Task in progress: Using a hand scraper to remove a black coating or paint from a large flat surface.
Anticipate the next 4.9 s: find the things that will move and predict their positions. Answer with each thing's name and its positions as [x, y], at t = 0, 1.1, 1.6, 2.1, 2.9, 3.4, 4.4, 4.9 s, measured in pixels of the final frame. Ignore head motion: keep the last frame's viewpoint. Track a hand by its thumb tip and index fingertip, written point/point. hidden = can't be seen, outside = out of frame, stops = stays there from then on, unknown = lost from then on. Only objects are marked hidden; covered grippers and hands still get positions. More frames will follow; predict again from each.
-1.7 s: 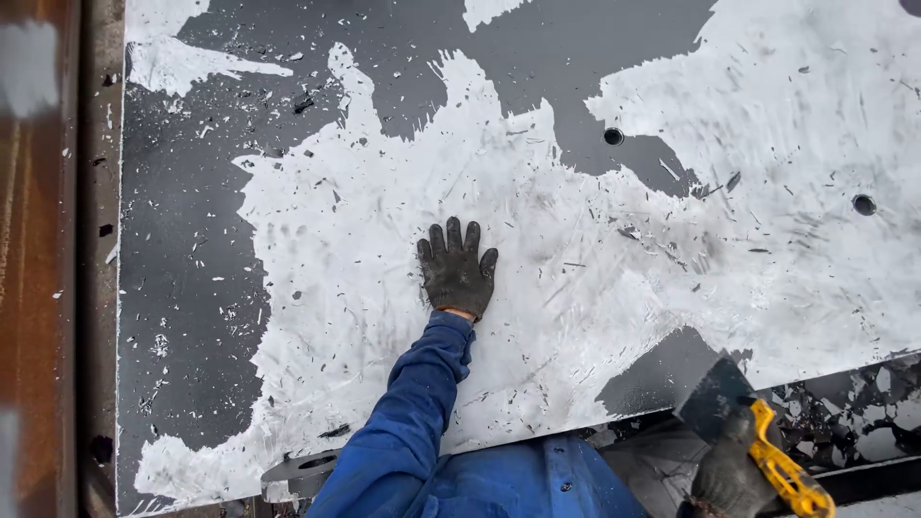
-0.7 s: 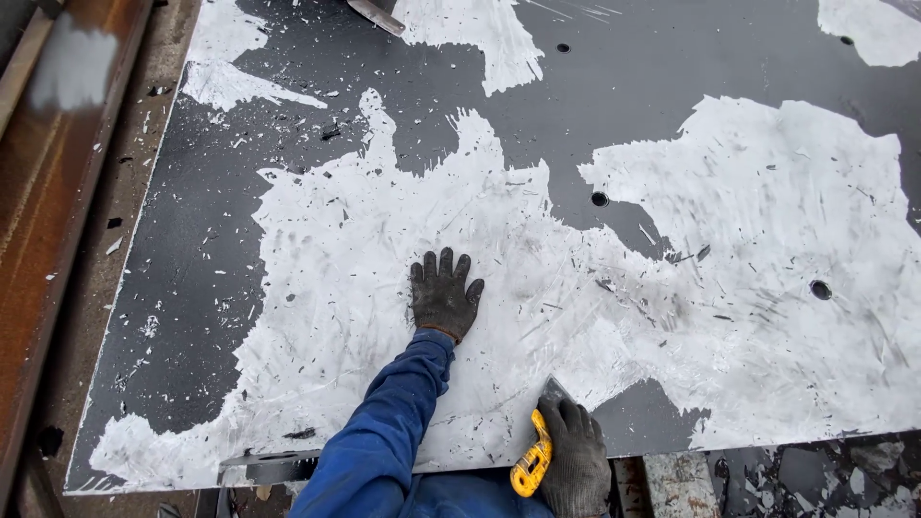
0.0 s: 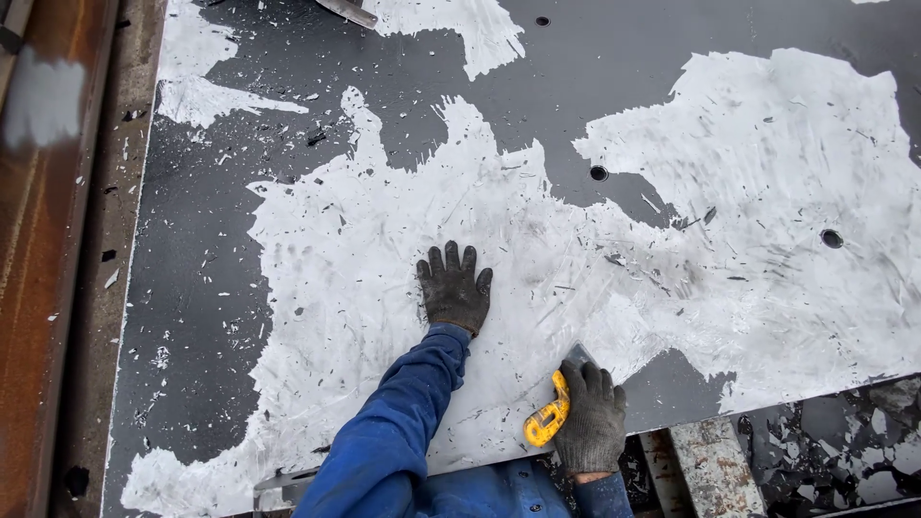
hand scraper with yellow handle: [558, 396] [617, 395] [622, 405] [533, 435] [546, 470] [547, 457] [557, 458] [552, 449]
left hand: [487, 275]/[469, 249] [497, 291]/[472, 262] [489, 294]/[465, 268] [502, 355]/[497, 317] [534, 439]/[552, 408] [537, 429]/[553, 401] [545, 436]/[560, 401] [546, 424]/[564, 397]
right hand: [557, 409]/[568, 365] [608, 393]/[620, 360] [610, 413]/[623, 377] [532, 418]/[534, 396] [555, 437]/[557, 425] [557, 422]/[567, 413] [567, 421]/[569, 408] [573, 416]/[567, 408]

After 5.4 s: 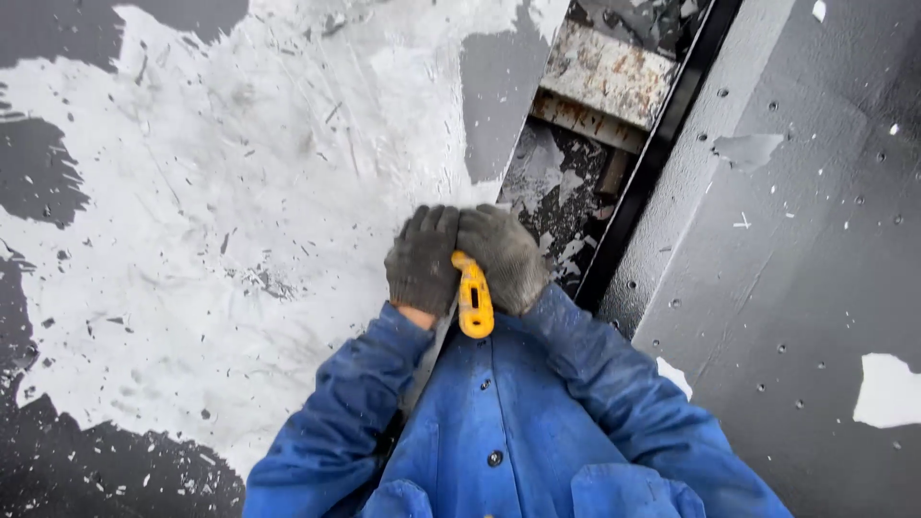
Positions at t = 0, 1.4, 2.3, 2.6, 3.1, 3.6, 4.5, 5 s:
hand scraper with yellow handle: [469, 273] [478, 281] [471, 178] outside outside outside outside outside
left hand: [456, 235]/[451, 199] [457, 247]/[448, 209] [500, 199]/[474, 114] outside outside outside [422, 172]/[383, 197] [418, 175]/[385, 197]
right hand: [449, 235]/[440, 220] [453, 255]/[451, 233] [467, 181]/[470, 160] outside outside outside outside outside

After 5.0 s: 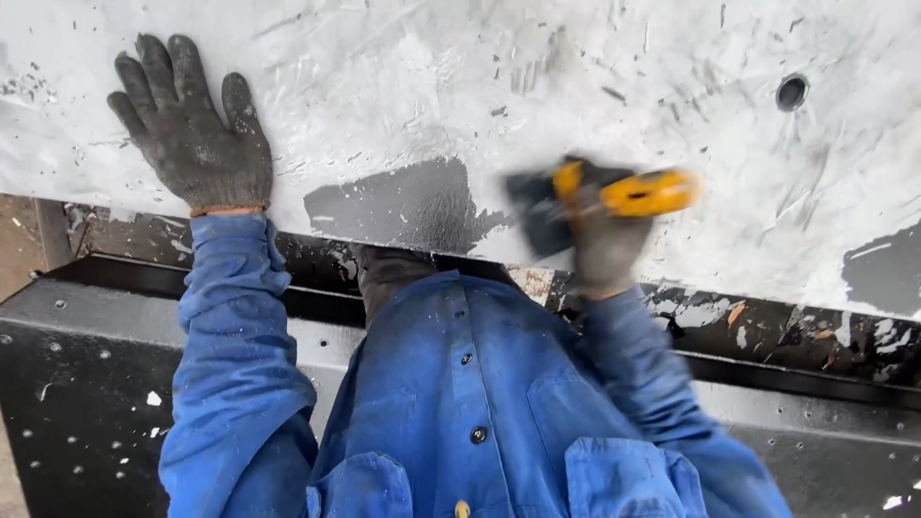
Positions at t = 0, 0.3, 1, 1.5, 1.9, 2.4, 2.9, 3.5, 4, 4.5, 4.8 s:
hand scraper with yellow handle: [590, 199] [665, 166] [506, 143] [496, 103] [490, 77] [507, 95] [492, 99] [516, 63] [452, 122] [416, 197] [439, 194]
left hand: [233, 72]/[181, 33] [235, 75]/[182, 39] [242, 82]/[191, 44] [233, 86]/[179, 55] [233, 84]/[187, 45] [231, 79]/[176, 45] [226, 80]/[171, 47] [226, 78]/[172, 45] [224, 70]/[174, 39] [230, 83]/[173, 51] [228, 75]/[168, 39]
right hand: [584, 185]/[585, 157] [633, 158]/[648, 138] [492, 137]/[502, 109] [489, 104]/[486, 82] [458, 115]/[465, 90] [494, 110]/[494, 82] [476, 108]/[476, 81] [481, 86]/[485, 56] [441, 146]/[446, 123] [409, 167]/[411, 145] [441, 171]/[447, 149]

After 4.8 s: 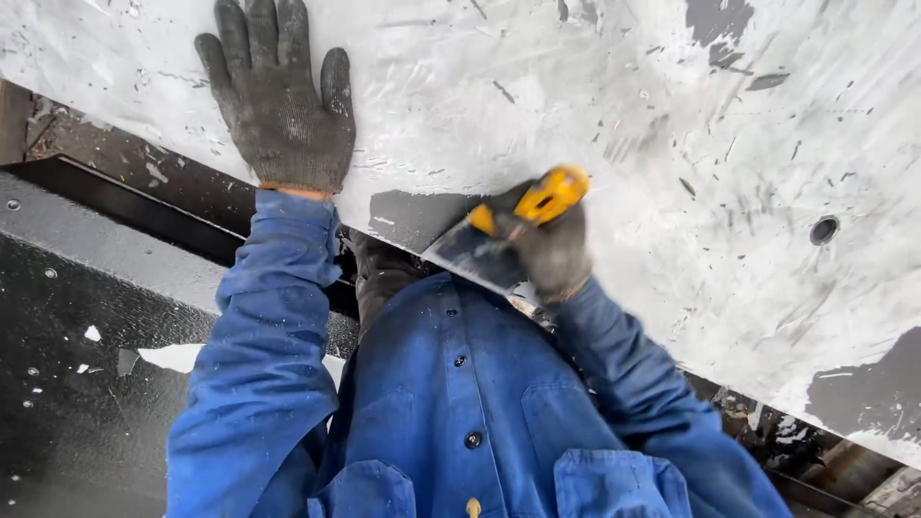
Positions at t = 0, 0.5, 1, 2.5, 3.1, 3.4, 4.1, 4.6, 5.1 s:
hand scraper with yellow handle: [507, 226] [612, 220] [640, 247] [626, 274] [782, 409] [884, 479] [716, 217] [734, 193] [724, 224]
left hand: [342, 48]/outside [347, 51]/outside [340, 35]/outside [341, 38]/outside [797, 149]/[814, 62] [716, 369]/[751, 324] [324, 52]/outside outside outside
right hand: [515, 205]/[530, 186] [607, 231]/[616, 210] [658, 237]/[672, 225] [623, 274]/[639, 236] [754, 396]/[781, 391] [859, 453]/[846, 446] [699, 229]/[734, 199] [719, 206]/[728, 185] [744, 194]/[710, 210]

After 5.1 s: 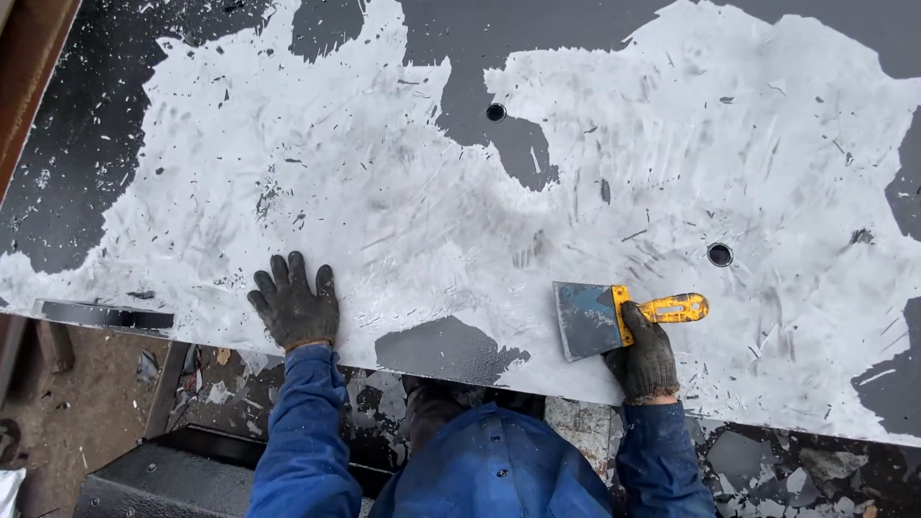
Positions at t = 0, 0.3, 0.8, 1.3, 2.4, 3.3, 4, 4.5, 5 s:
hand scraper with yellow handle: [625, 315] [624, 318] [630, 320] [636, 319] [633, 322] [628, 323] [500, 248] [450, 195] [457, 185]
left hand: [328, 268]/[296, 257] [321, 268]/[296, 254] [310, 271]/[294, 253] [301, 290]/[295, 257] [304, 284]/[294, 257] [303, 284]/[295, 257] [307, 274]/[299, 251] [448, 193]/[449, 155] [467, 158]/[459, 154]
right hand: [617, 293]/[620, 308] [619, 295]/[621, 310] [623, 297]/[626, 308] [618, 341]/[630, 317] [640, 320]/[632, 315] [627, 334]/[623, 318] [503, 251]/[495, 217] [449, 194]/[457, 163] [458, 184]/[466, 156]

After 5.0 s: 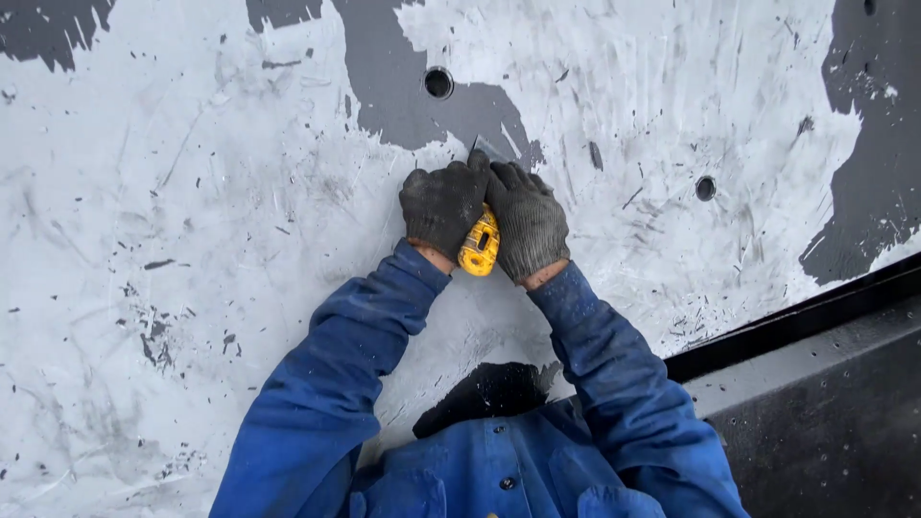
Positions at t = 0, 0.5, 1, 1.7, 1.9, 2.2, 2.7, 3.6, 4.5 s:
hand scraper with yellow handle: [482, 214] [496, 164] [496, 123] [490, 233] [486, 228] [481, 188] [484, 226] [486, 170] [493, 178]
left hand: [480, 169]/[459, 161] [501, 119]/[472, 139] [492, 79]/[467, 94] [502, 194]/[482, 180] [489, 213]/[486, 176] [492, 161]/[492, 135] [479, 218]/[488, 184] [496, 184]/[511, 149] [504, 185]/[518, 151]
right hand: [481, 212]/[479, 167] [486, 141]/[490, 107] [486, 95]/[483, 65] [493, 216]/[490, 173] [491, 223]/[491, 179] [486, 250]/[487, 215] [500, 201]/[507, 171] [482, 224]/[487, 197] [506, 158]/[505, 152]

